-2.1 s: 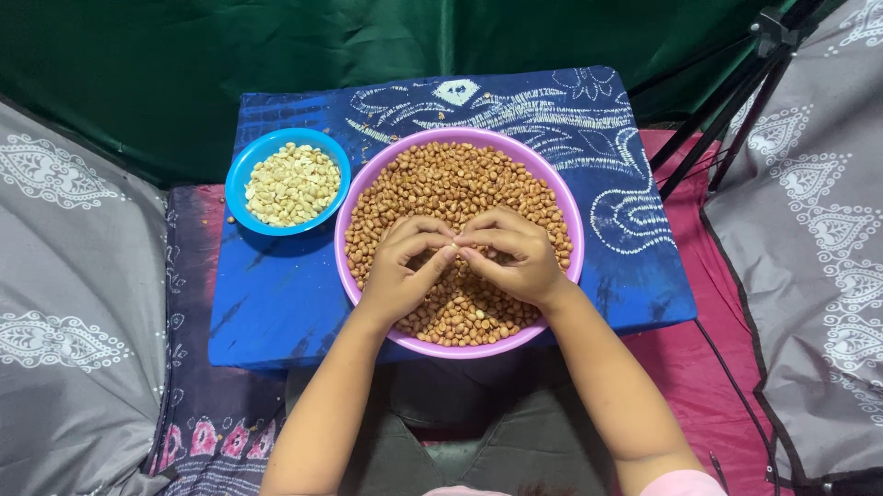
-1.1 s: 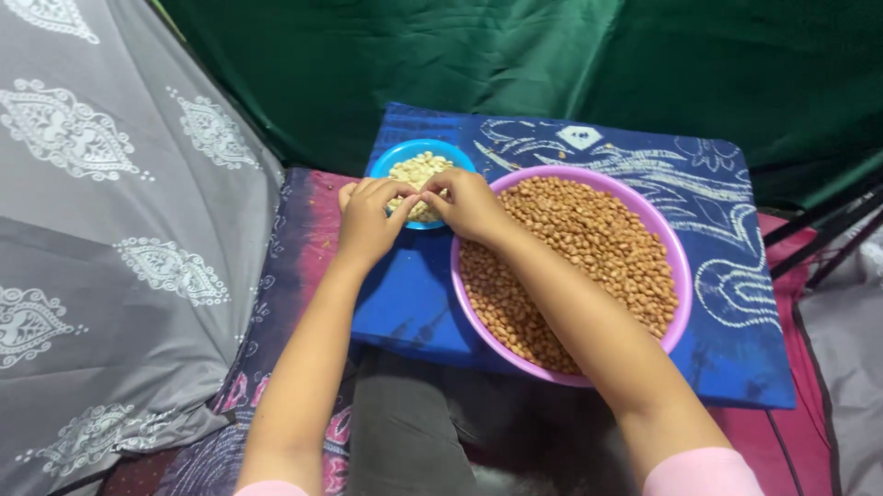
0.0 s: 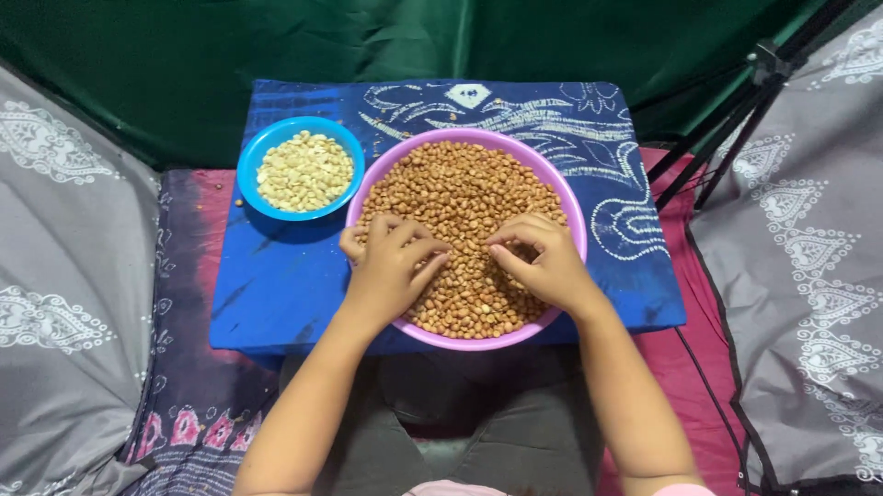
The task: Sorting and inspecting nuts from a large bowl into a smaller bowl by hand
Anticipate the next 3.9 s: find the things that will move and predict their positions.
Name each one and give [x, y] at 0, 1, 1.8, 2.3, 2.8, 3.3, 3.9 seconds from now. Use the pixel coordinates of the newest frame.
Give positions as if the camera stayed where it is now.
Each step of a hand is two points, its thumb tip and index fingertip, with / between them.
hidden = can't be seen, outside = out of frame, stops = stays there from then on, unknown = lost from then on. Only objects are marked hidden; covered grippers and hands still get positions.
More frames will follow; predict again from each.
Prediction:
left hand: [443, 259]/[444, 253] [457, 253]/[461, 248] [462, 252]/[460, 234] [461, 256]/[461, 240] [462, 254]/[463, 244] [460, 253]/[462, 244] [457, 257]/[457, 248]
right hand: [489, 248]/[488, 242] [494, 245]/[492, 253] [467, 250]/[464, 244] [479, 243]/[475, 251] [470, 248]/[462, 241] stops

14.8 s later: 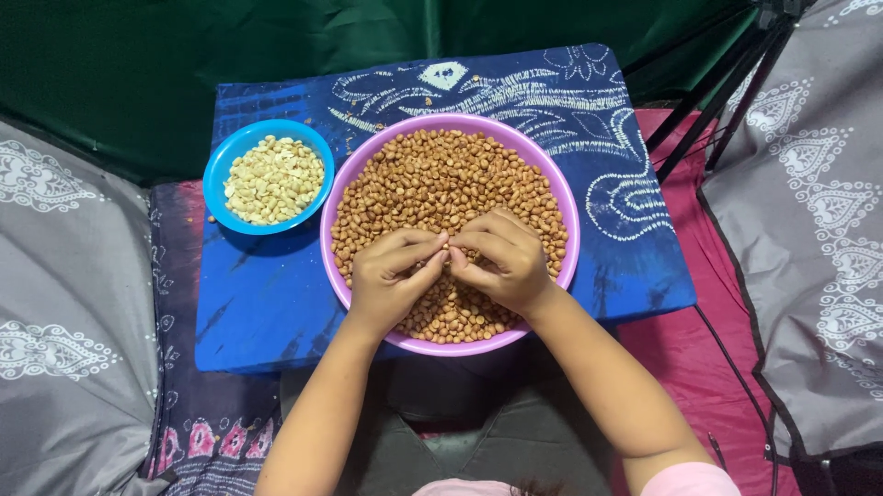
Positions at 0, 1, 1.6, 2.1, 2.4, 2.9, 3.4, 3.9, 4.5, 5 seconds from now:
left hand: [447, 252]/[451, 240] [443, 253]/[444, 233] [445, 253]/[436, 241] [443, 254]/[439, 243] [445, 256]/[442, 249] [444, 256]/[440, 244] [444, 258]/[440, 245] [448, 258]/[443, 240] [444, 252]/[438, 225] [446, 254]/[449, 248]

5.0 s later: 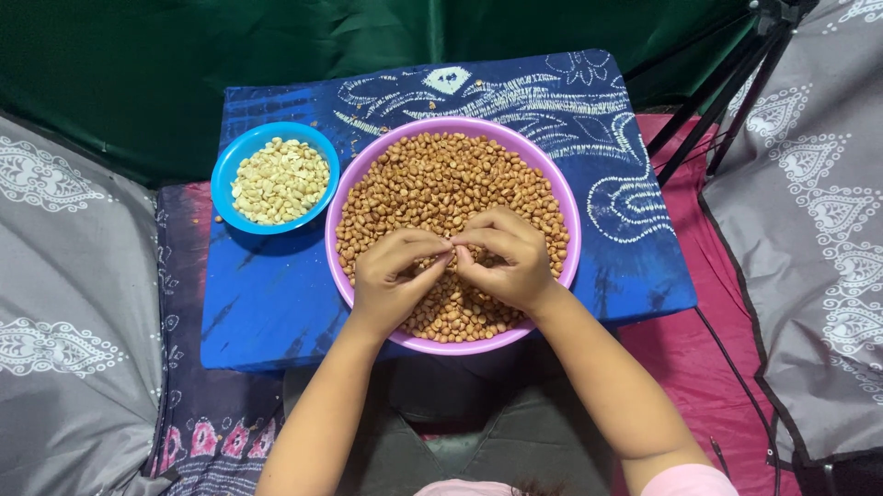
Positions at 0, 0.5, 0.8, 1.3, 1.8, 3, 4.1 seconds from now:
left hand: [449, 253]/[451, 248] [449, 250]/[452, 248] [449, 251]/[451, 246] [443, 249]/[440, 231] [445, 253]/[442, 238] stops

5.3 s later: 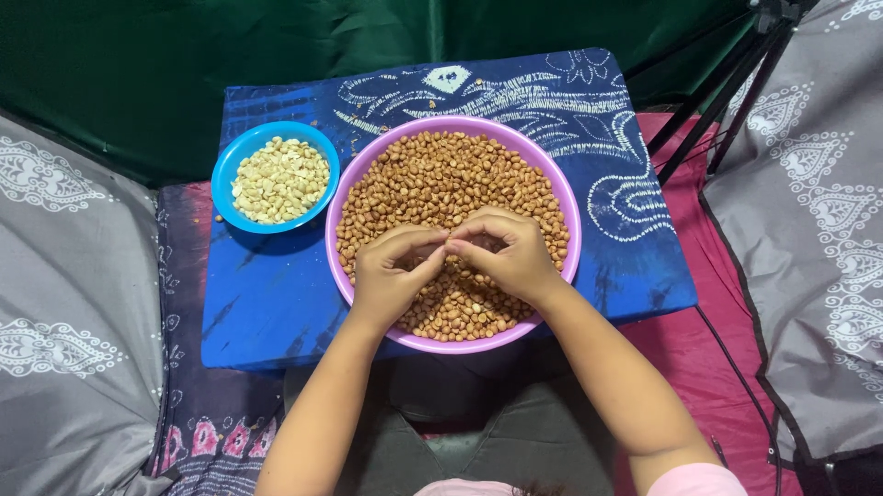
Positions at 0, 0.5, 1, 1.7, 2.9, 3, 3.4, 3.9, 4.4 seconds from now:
peanut with pale kernel: [446, 242] [447, 245] [445, 244] [440, 297] hidden hidden [446, 229] [450, 232] [450, 236]
left hand: [445, 250]/[445, 234] [448, 253]/[445, 235] [443, 250]/[444, 231] [434, 240]/[436, 226] [434, 308]/[431, 298] [437, 303]/[436, 292] [438, 232]/[436, 223] [448, 240]/[444, 226] [452, 242]/[447, 241]
right hand: [450, 241]/[451, 236] [453, 231]/[454, 240] [451, 233]/[453, 241] [450, 244]/[462, 248] [448, 306]/[453, 296] [447, 301]/[453, 294] [449, 237]/[451, 224] stops

